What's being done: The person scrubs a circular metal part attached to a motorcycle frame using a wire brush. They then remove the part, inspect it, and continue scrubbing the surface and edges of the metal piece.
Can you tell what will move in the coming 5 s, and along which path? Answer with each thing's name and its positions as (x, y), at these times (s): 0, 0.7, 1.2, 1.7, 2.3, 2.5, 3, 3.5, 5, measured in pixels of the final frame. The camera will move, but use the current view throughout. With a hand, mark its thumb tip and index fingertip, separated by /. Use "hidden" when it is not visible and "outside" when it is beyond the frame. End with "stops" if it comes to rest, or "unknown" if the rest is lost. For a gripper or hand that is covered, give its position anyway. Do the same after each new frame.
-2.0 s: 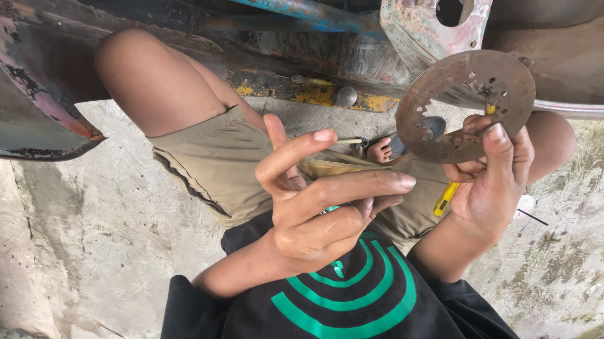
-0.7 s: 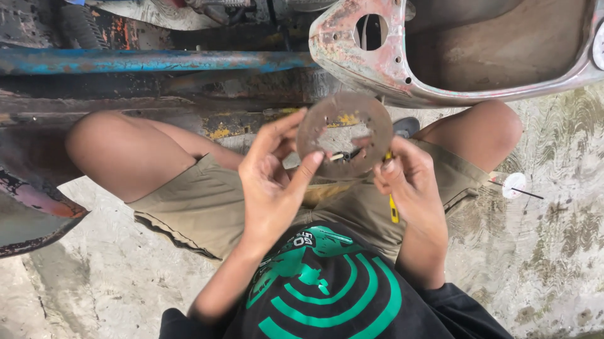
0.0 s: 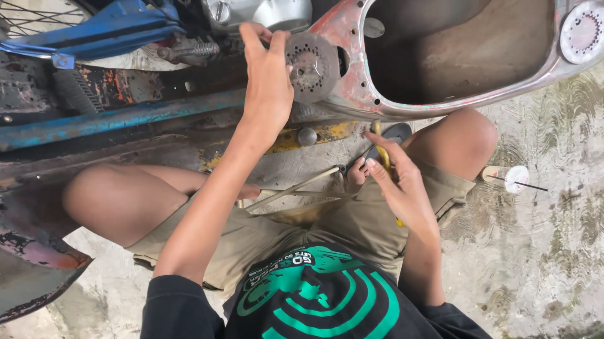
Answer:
rusty metal ring plate: (308, 68) (324, 72) (314, 71) (314, 63) (314, 63) (313, 65) (315, 65) (313, 69) (314, 62)
yellow-handled wire brush: (387, 165) (357, 78) (341, 72) (337, 78) (329, 52) (327, 44) (341, 81) (330, 48) hidden
left hand: (279, 74)/(286, 41) (357, 96)/(327, 23) (329, 90)/(308, 19) (330, 86)/(303, 16) stops
right hand: (371, 161)/(367, 137) (353, 81)/(345, 65) (341, 72)/(332, 56) (336, 73)/(329, 58) (337, 72)/(328, 54) (336, 57)/(323, 33) (341, 80)/(334, 53) (338, 65)/(324, 38) (341, 76)/(332, 47)

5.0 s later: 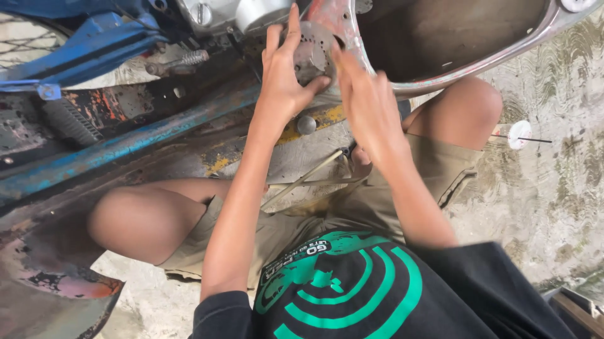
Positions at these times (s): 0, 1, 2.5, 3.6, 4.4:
rusty metal ring plate: (311, 55) (312, 53) (311, 67) (316, 64) (320, 58)
yellow-handled wire brush: hidden hidden (448, 127) (466, 122) (360, 71)
left hand: (327, 77)/(293, 7) (327, 78)/(292, 10) (317, 71)/(271, 40) (348, 87)/(300, 30) (346, 71)/(297, 13)
right hand: (344, 67)/(330, 38) (347, 68)/(332, 44) (458, 107)/(466, 81) (484, 98)/(481, 104) (366, 75)/(349, 54)

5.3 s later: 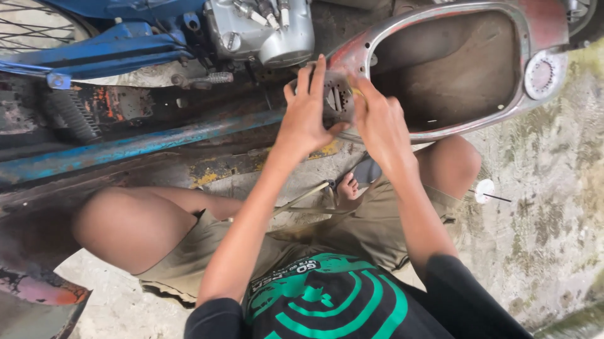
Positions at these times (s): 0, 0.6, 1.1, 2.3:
yellow-handled wire brush: (358, 94) (359, 119) (354, 82) (368, 59)
right hand: (363, 101)/(351, 87) (361, 118)/(352, 100) (359, 91)/(348, 74) (365, 65)/(357, 47)

